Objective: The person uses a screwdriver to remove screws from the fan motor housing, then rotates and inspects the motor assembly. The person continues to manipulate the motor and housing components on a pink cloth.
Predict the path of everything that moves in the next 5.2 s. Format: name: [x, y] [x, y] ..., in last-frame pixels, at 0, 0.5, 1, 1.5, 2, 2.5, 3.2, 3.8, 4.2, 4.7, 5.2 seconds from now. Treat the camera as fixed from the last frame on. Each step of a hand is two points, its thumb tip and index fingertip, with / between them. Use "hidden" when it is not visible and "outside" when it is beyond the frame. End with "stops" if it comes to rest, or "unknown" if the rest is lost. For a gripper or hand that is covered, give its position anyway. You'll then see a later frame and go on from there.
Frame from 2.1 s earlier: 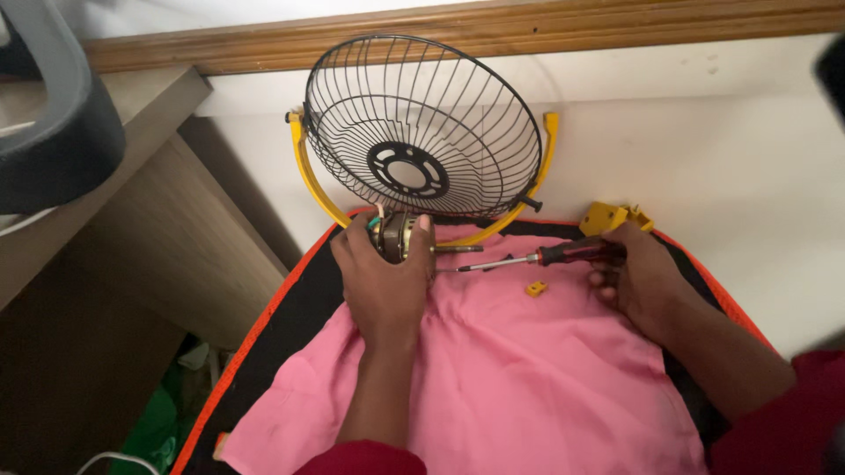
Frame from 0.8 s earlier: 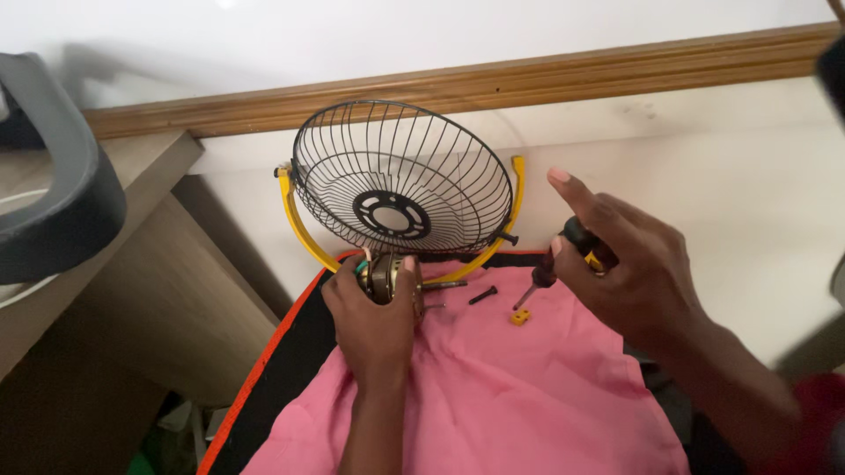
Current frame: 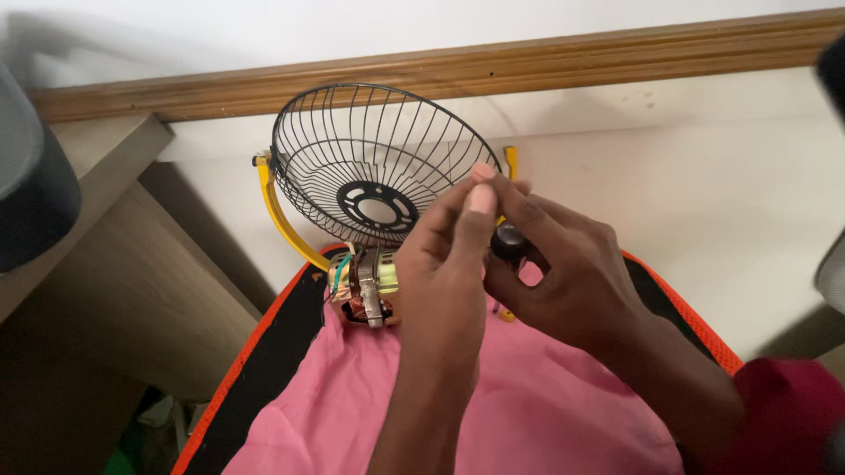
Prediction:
screwdriver with dark red and black handle: [508, 247] [489, 253] [504, 253] [520, 256] [517, 254] [524, 291] [448, 329] stops
left hand: [475, 200]/[494, 182] [469, 198]/[483, 175] [480, 182]/[494, 165] [488, 190]/[506, 183] [419, 201]/[401, 184] [414, 283]/[340, 237] [399, 280]/[329, 246] [406, 275]/[336, 240] [408, 272]/[336, 243] stops
right hand: [485, 256]/[484, 166] [470, 267]/[464, 175] [472, 264]/[474, 160] [487, 274]/[476, 173] [543, 215]/[559, 157] [574, 246]/[575, 270] [451, 306]/[447, 288] [436, 301]/[436, 303] stops

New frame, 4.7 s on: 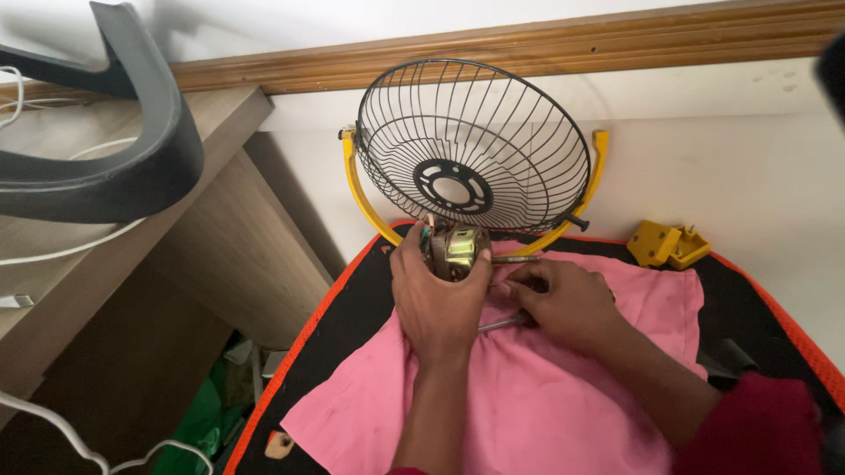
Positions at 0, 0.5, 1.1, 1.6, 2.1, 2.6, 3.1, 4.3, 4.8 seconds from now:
brass-colored fan motor: [453, 252] [455, 250] [461, 249] [477, 245] [475, 248] [474, 251] [475, 251] [450, 253] [452, 253]
long thin silver screw: [496, 284] [499, 281] [502, 277] [509, 271] [508, 276] [508, 276] [507, 277] hidden hidden
left hand: [485, 252]/[422, 222] [486, 252]/[424, 222] [486, 250]/[420, 224] [491, 250]/[426, 224] [492, 251]/[425, 225] [491, 251]/[425, 225] [491, 251]/[425, 226] [387, 244]/[427, 225] [392, 241]/[433, 222]
right hand: [507, 286]/[512, 286] [506, 286]/[514, 291] [506, 281]/[507, 283] [509, 280]/[509, 282] [508, 284]/[511, 289] [510, 282]/[503, 275] [510, 284]/[506, 283] [535, 254]/[535, 257] [539, 256]/[536, 247]

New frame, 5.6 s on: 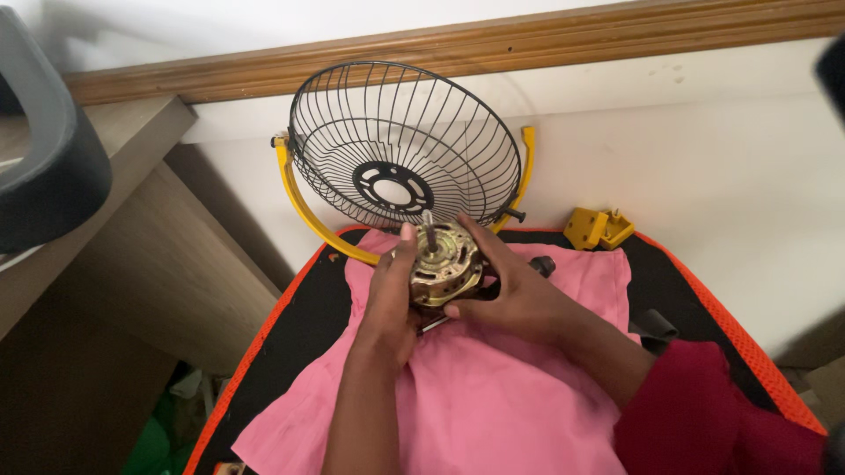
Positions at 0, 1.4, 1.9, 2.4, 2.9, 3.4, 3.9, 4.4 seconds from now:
left hand: [405, 227]/[441, 239] [460, 288]/[444, 243] [432, 264]/[435, 239] [421, 259]/[429, 246] [424, 259]/[439, 241] [420, 259]/[441, 245] [421, 262]/[441, 245] [423, 268]/[429, 250]
right hand: [450, 313]/[460, 214] [462, 286]/[452, 249] [489, 226]/[465, 232] [522, 216]/[506, 213] [519, 227]/[499, 203] [522, 228]/[502, 200] [521, 215]/[500, 202] [486, 227]/[460, 242]

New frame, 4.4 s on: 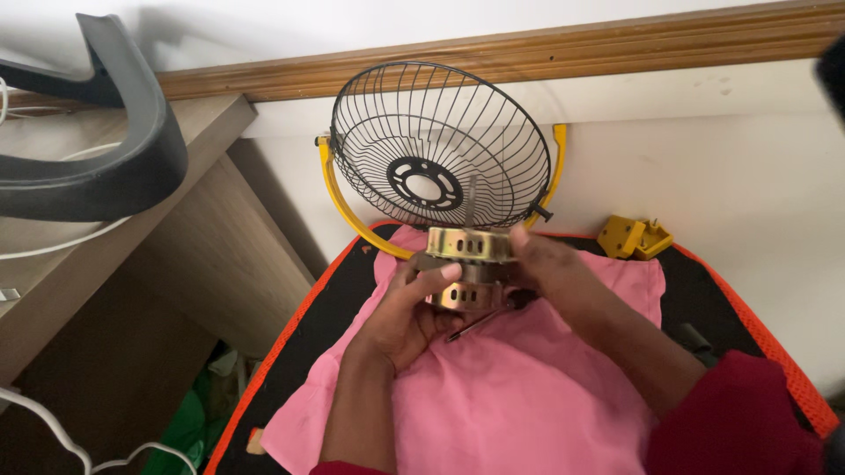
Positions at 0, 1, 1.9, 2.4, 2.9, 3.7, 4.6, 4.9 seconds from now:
brass-colored fan motor: [467, 267] [477, 275] [486, 258] [481, 254] [483, 254] [467, 258] [455, 259] [451, 259]
left hand: [455, 266]/[461, 251] [460, 277]/[464, 253] [447, 236]/[461, 234] [400, 235]/[476, 229] [405, 236]/[479, 233] [395, 239]/[469, 225] [389, 239]/[456, 224] [393, 237]/[456, 222]
right hand: [519, 231]/[492, 245] [481, 281]/[482, 255] [492, 259]/[486, 241] [483, 268]/[494, 211] [474, 279]/[500, 205] [454, 290]/[488, 210] [443, 274]/[464, 218] [435, 275]/[456, 223]

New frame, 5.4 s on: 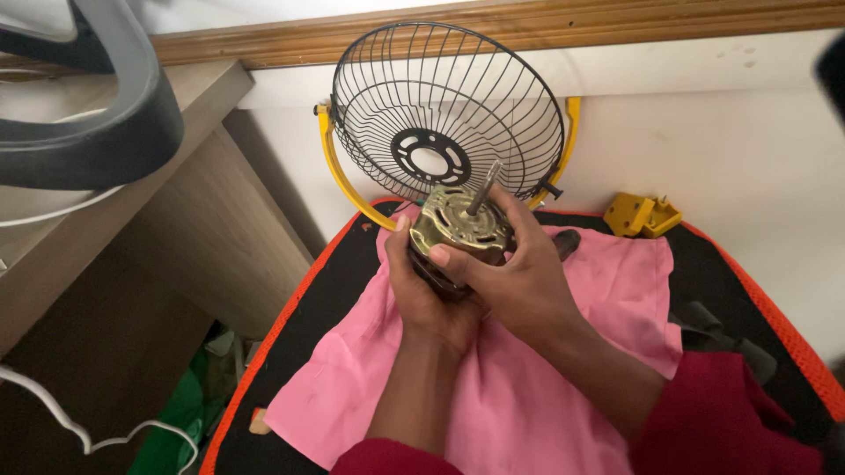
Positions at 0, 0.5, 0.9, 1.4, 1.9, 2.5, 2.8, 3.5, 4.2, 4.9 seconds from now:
brass-colored fan motor: [457, 239] [450, 240] [456, 243] [473, 247] [481, 246] stops
long thin silver screw: hidden hidden hidden hidden [571, 209] [574, 211] [573, 212] [557, 217] [559, 216] [593, 251]
left hand: [398, 218]/[457, 198] [394, 225]/[438, 203] [400, 228]/[456, 202] [420, 221]/[472, 206] [428, 218]/[478, 209] [432, 220]/[471, 215] [431, 220]/[473, 213] [437, 218]/[476, 206] [404, 212]/[471, 195] [425, 205]/[478, 196]
right hand: [440, 254]/[467, 191] [456, 252]/[493, 182] [456, 248]/[501, 189] [468, 252]/[496, 203] [475, 246]/[495, 215] [486, 234]/[497, 203] [490, 230]/[499, 201] [473, 248]/[489, 217] [468, 280]/[517, 189] [475, 277]/[520, 190]

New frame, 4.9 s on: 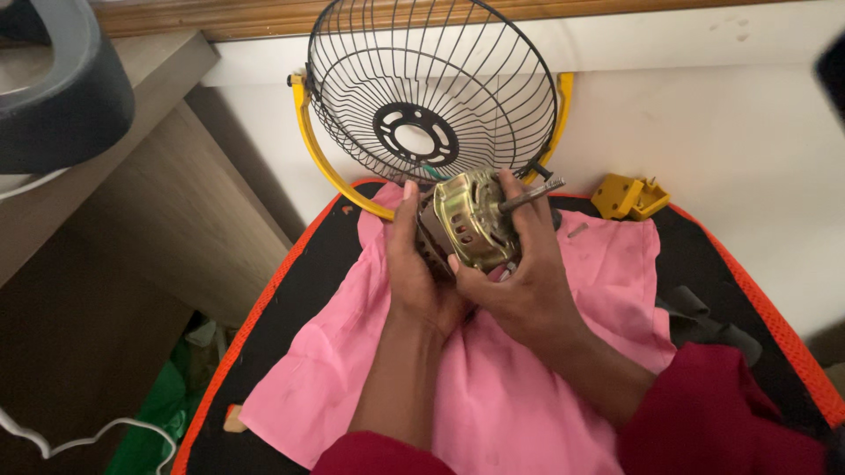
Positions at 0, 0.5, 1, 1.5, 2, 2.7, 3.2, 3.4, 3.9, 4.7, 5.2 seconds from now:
left hand: [404, 188]/[461, 178] [400, 186]/[461, 178] [412, 186]/[475, 181] [410, 188]/[474, 183] [413, 194]/[465, 187] [423, 195]/[474, 189] [423, 193]/[478, 190] [424, 194]/[483, 192] [426, 194]/[479, 192] [422, 195]/[470, 188] [418, 197]/[466, 183]
right hand: [458, 264]/[505, 171] [471, 242]/[509, 174] [463, 254]/[514, 170] [463, 256]/[507, 169] [460, 244]/[492, 172] [475, 221]/[502, 175] [478, 224]/[514, 160] [480, 228]/[511, 165] [499, 232]/[520, 150] [480, 245]/[507, 156] [478, 250]/[497, 161]

